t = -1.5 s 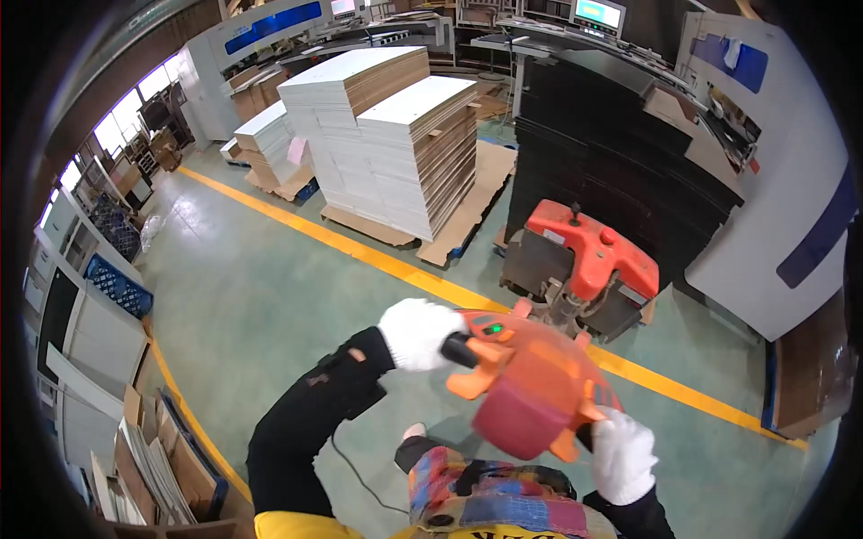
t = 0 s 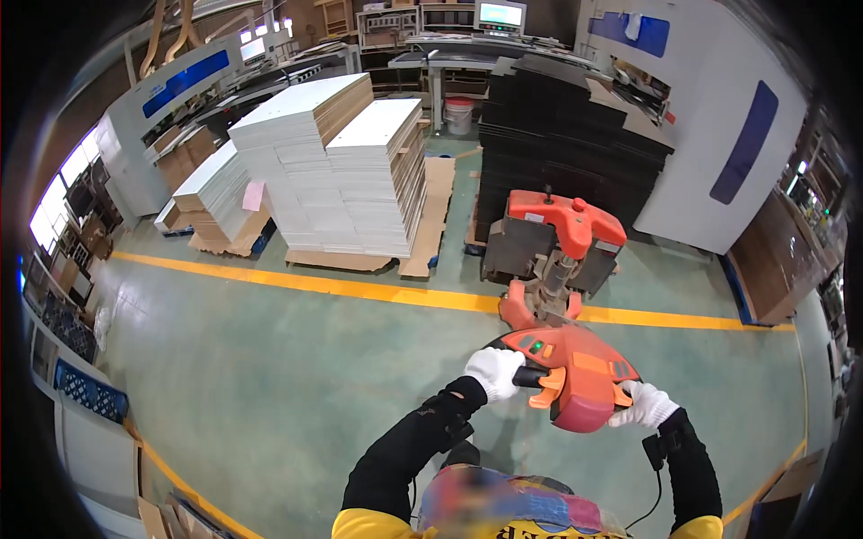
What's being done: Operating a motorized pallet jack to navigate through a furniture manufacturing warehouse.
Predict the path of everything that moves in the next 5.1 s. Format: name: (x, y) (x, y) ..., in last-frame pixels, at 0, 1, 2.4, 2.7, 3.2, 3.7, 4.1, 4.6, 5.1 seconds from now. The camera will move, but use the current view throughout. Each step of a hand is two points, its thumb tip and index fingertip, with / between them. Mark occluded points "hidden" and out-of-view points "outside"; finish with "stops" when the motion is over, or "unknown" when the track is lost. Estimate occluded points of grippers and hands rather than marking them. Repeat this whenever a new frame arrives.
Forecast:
orange motorized pallet jack: (554, 290) (579, 296) (586, 290) (585, 290) (581, 291) (589, 289) (595, 290) (585, 286) (562, 284)
pallet stacked with black boards: (569, 146) (591, 158) (595, 153) (593, 153) (588, 149) (597, 151) (602, 153) (591, 148) (571, 140)
left hand: (515, 380)/(516, 370) (523, 391)/(522, 382) (532, 392)/(529, 384) (532, 392)/(529, 384) (536, 398)/(533, 389) (542, 397)/(541, 387) stops
right hand: (610, 425)/(619, 396) (618, 428)/(622, 401) (623, 426)/(627, 397) (623, 425)/(629, 397) (637, 429)/(637, 402) (638, 427)/(639, 395) (638, 430)/(638, 396) (641, 430)/(642, 399) (652, 414)/(648, 404)

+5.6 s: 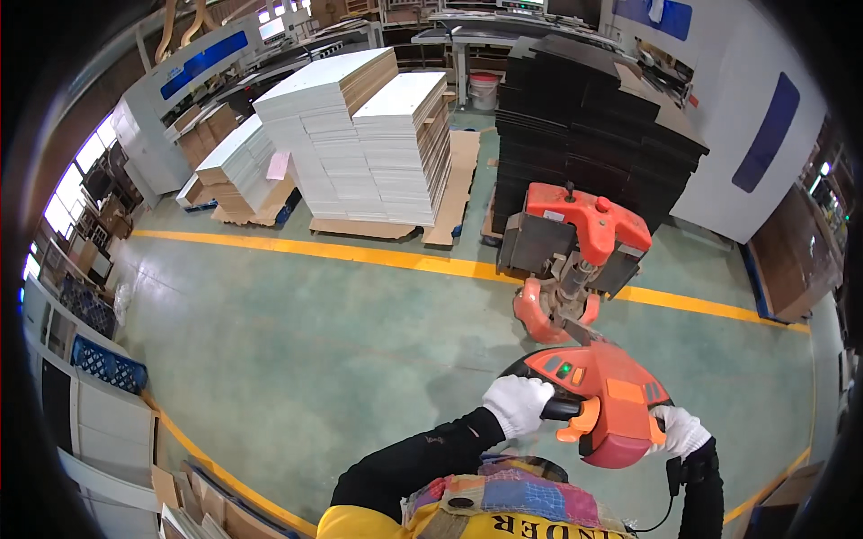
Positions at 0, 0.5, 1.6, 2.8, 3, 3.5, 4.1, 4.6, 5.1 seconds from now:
orange motorized pallet jack: (572, 292) (569, 293) (482, 238) (657, 340) (659, 337) (667, 340) (671, 340) (676, 331) (676, 329)
pallet stacked with black boards: (593, 131) (591, 128) (487, 101) (598, 139) stops
left hand: (541, 409)/(540, 400) (536, 409)/(535, 400) (420, 297)/(425, 291) (543, 442)/(544, 420) (526, 437)/(526, 416) (507, 407)/(502, 390) (547, 414)/(542, 398) (545, 409)/(539, 393) (537, 417)/(532, 401)
right hand: (647, 443)/(649, 427) (640, 458)/(648, 429) (472, 396)/(503, 375) (677, 430)/(665, 414) (656, 430)/(644, 424) (627, 439)/(625, 417) (626, 438)/(612, 421) (637, 439)/(621, 428) (641, 440)/(624, 430)

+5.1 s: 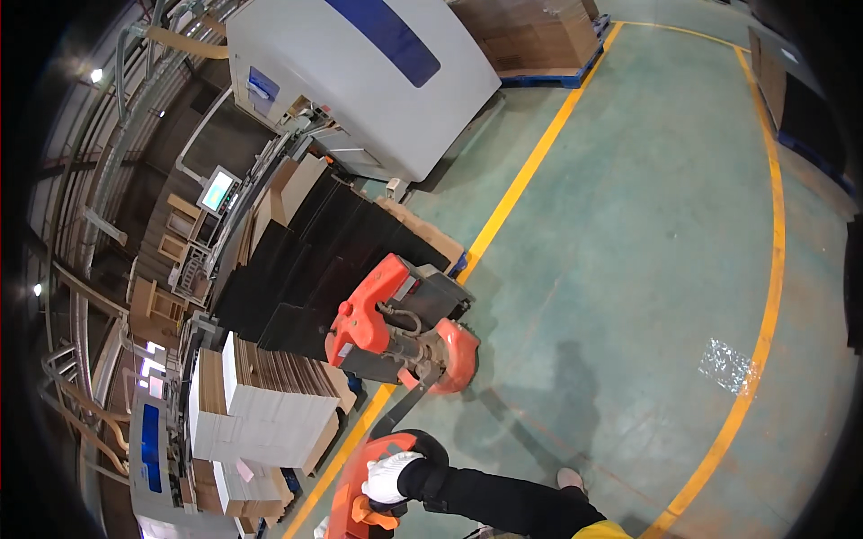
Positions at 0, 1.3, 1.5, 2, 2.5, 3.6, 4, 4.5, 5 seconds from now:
orange motorized pallet jack: (406, 350) (331, 433) (322, 439) (329, 433) (328, 427) (360, 371) (397, 342) (394, 304) (385, 261)
left hand: (387, 501)/(375, 497) (370, 524)/(358, 518) (370, 522)/(357, 516) (366, 515)/(358, 508) (377, 528)/(363, 518) (454, 493)/(442, 485) (486, 500)/(471, 504) (537, 468)/(528, 478) (592, 388)/(579, 407)
right hand: (376, 498)/(384, 490) (399, 528)/(406, 489) (404, 526)/(408, 483) (418, 512)/(411, 481) (415, 516)/(410, 487) (505, 409)/(488, 385) (538, 411)/(522, 393) (568, 322)/(551, 326) (580, 218)/(560, 231)

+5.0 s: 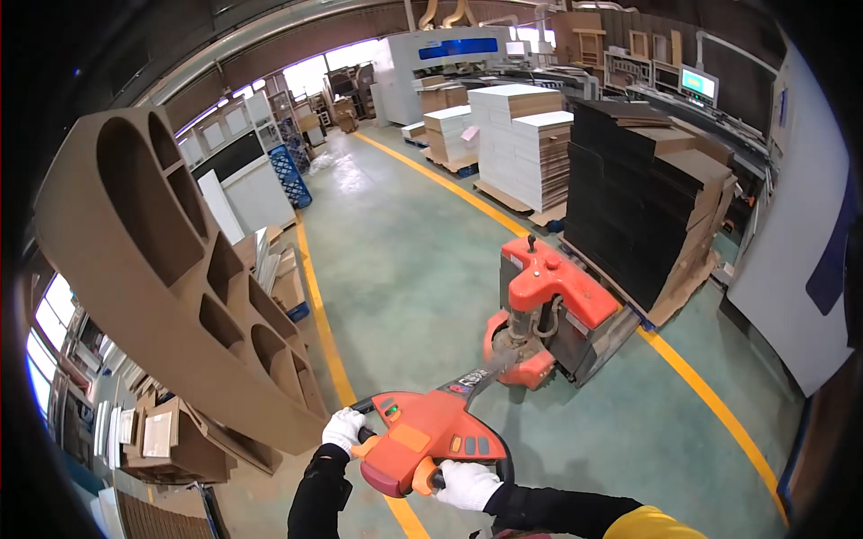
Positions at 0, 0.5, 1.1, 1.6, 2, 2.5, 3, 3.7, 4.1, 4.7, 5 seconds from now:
orange motorized pallet jack: (526, 340) (510, 409) (574, 471) (636, 525) outside hidden hidden hidden hidden hidden hidden
left hand: (373, 440)/(367, 429) (370, 528)/(367, 520) outside outside unknown
right hand: (434, 490)/(450, 477) outside outside outside unknown

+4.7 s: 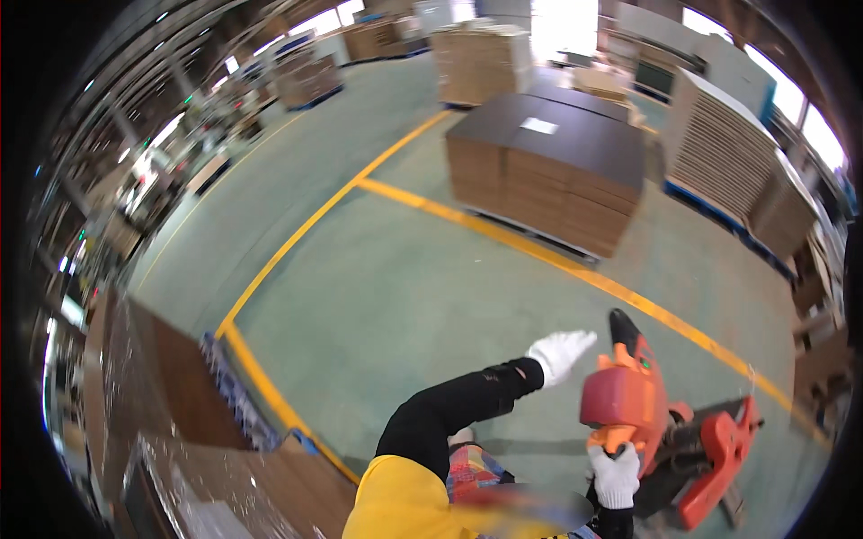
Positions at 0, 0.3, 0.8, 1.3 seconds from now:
orange motorized pallet jack: (674, 445) (586, 377) (506, 239) (479, 287)
left hand: (570, 363)/(590, 336) (434, 393)/(449, 370) (326, 368)/(332, 352) (301, 324)/(303, 312)
right hand: (592, 448)/(607, 454) (561, 425)/(564, 425) (490, 315)/(514, 314) (467, 275)/(474, 279)

